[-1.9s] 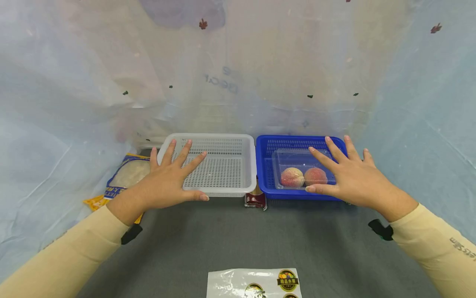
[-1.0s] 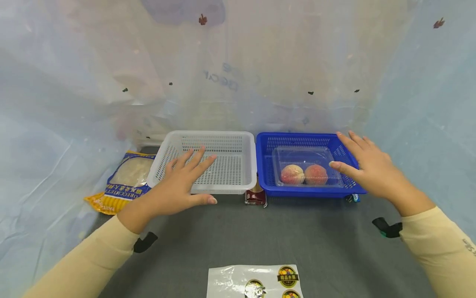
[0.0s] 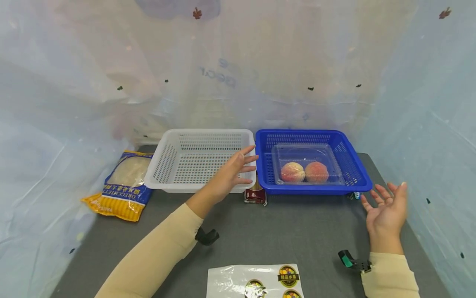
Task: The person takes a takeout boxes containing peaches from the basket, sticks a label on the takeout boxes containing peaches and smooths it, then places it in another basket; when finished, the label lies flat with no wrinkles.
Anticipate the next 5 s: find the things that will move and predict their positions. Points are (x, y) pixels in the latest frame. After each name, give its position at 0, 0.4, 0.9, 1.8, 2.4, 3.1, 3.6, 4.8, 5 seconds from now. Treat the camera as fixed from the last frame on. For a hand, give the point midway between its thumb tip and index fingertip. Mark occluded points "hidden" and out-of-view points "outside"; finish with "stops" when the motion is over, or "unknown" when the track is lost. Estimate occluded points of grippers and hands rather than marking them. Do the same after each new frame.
clear takeout box with two peaches: (306, 165) (306, 165) (306, 165) (313, 164) (314, 162) (311, 156) (290, 168) (262, 231) (255, 230)
left hand: (248, 150) (264, 141) (269, 139) (284, 152) (286, 153) (274, 146) (253, 158) (224, 217) (220, 217)
right hand: (394, 184) (370, 189) (360, 194) (356, 193) (352, 191) stops

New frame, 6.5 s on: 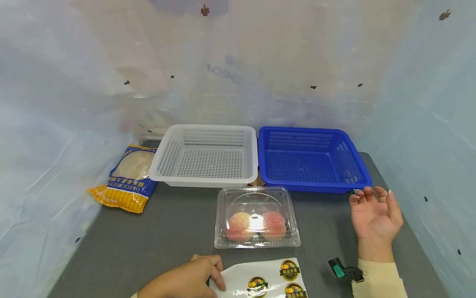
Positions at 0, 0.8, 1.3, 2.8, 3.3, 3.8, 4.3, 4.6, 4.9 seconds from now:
white label backing sheet: (259, 281) (255, 245) (255, 201) (260, 174) (257, 183) (265, 229) (264, 264) (257, 267) (257, 266)
round black and gold label: (257, 287) (254, 246) (256, 202) (262, 180) (270, 182) (280, 180) (278, 186) (269, 196) (264, 203)
left hand: outside (224, 231) (223, 192) (232, 170) (228, 179) (232, 224) (224, 274) (216, 272) (211, 258)
right hand: (382, 192) (346, 181) (310, 178) (269, 179) (276, 180) (288, 181) (283, 185) (274, 195) (267, 202)

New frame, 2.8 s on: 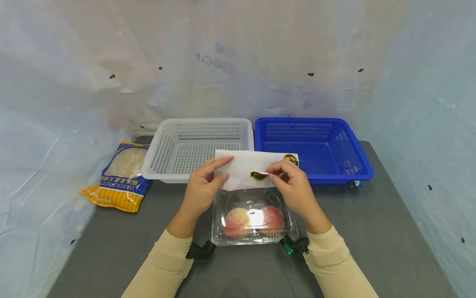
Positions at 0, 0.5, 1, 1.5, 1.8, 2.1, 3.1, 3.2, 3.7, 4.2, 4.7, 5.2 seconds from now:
white label backing sheet: (256, 171) (253, 180) (262, 228) (262, 262) (254, 266) stops
round black and gold label: (259, 175) (267, 178) (277, 176) (275, 182) (267, 193) (261, 199) (255, 198) (255, 198) (253, 202) stops
left hand: (227, 167) (222, 177) (228, 223) (222, 273) (213, 271) (208, 258) (246, 198) (247, 198) (246, 200) (247, 203) (250, 214) (246, 231)
right hand: (265, 175) (272, 176) (285, 177) (280, 181) (271, 192) (264, 198) (259, 198) (258, 198) (255, 200) (254, 202) (257, 210) (258, 224)

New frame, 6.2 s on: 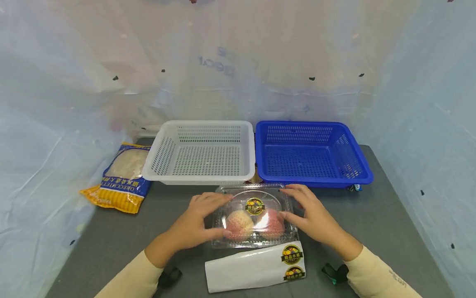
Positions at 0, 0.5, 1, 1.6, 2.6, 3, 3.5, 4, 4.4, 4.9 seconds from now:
clear takeout box with two peaches: (254, 216) (254, 216) (253, 218) (256, 216) (254, 179) (242, 154) (223, 147) (211, 150) (205, 153) (203, 156)
round black and gold label: (254, 207) (255, 206) (254, 210) (254, 211) (257, 171) (244, 144) (219, 140) (202, 144) stops
left hand: (228, 215) (167, 182) (147, 181) (148, 177) (159, 175) stops
right hand: (278, 204) (281, 203) (281, 201) (281, 199) (286, 163) (274, 145) (247, 134) (228, 135) (226, 140) (227, 148)

